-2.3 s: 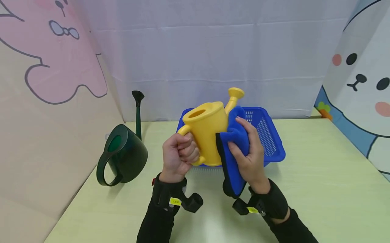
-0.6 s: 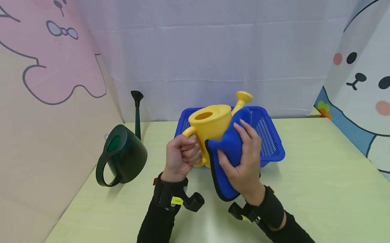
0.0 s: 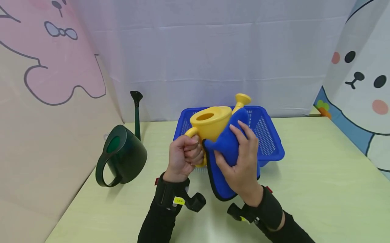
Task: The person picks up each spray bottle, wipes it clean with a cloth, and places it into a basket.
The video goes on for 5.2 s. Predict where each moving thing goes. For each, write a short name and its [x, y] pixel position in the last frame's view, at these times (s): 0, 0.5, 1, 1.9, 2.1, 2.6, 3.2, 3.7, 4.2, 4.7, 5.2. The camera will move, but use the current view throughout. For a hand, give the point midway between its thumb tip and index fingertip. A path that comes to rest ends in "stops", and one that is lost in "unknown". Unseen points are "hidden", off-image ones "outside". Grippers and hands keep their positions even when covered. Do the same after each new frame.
yellow watering can: [211, 130] [212, 133] [216, 131] [215, 134] [219, 130] [214, 136] [213, 136] [217, 132] [214, 138] [213, 131] [210, 135]
blue cloth with black trim: [230, 153] [234, 152] [232, 151] [237, 148] [237, 149] [237, 149] [236, 150] [235, 150] [236, 152] [231, 152] [233, 153]
left hand: [190, 144] [191, 147] [197, 147] [200, 148] [201, 150] [201, 151] [200, 151] [199, 150] [194, 149] [195, 147] [188, 148]
right hand: [225, 139] [236, 130] [227, 138] [239, 130] [233, 136] [240, 132] [238, 132] [232, 136] [239, 130] [223, 143] [235, 131]

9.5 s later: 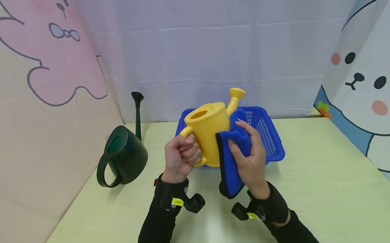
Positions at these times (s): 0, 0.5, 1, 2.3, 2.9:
left hand: [186, 145] [190, 146] [189, 147] [191, 149] [194, 148]
right hand: [234, 133] [223, 145] [239, 129] [239, 130] [222, 146]

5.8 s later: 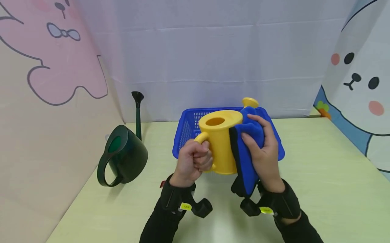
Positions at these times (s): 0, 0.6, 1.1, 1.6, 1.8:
yellow watering can: [221, 140] [220, 132] [223, 141] [219, 132] [219, 132]
blue cloth with black trim: [246, 151] [237, 151] [246, 153] [236, 153] [236, 152]
right hand: [246, 126] [230, 138] [247, 125] [233, 136] [227, 142]

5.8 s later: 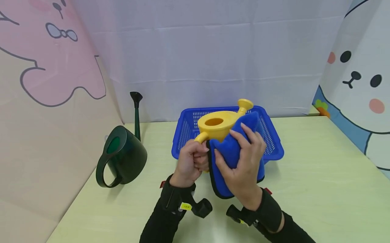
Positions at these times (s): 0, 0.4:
right hand: [225, 142] [239, 129]

